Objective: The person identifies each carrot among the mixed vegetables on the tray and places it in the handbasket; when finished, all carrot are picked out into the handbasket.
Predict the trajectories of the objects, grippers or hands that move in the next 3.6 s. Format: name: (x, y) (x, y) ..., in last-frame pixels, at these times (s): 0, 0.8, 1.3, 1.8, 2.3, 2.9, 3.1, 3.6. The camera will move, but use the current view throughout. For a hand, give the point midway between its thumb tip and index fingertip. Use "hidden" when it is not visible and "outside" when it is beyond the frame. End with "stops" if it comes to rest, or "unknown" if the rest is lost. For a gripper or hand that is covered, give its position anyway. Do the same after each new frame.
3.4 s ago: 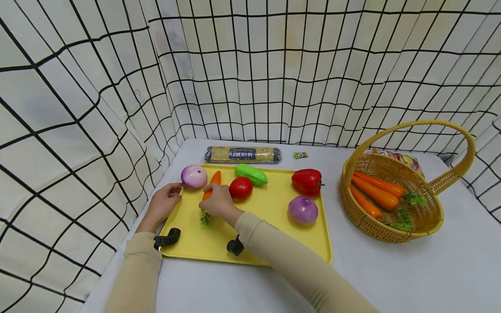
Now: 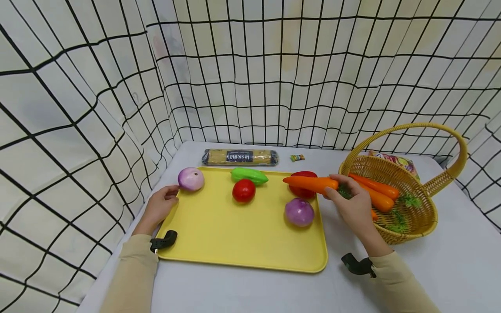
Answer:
orange carrot with green leaves: (312, 183) (360, 187) (391, 186) (387, 185) (372, 189) (366, 194) stops
right hand: (319, 181) (372, 182) (403, 181) (395, 181) (375, 189) (368, 193) (374, 190) unknown

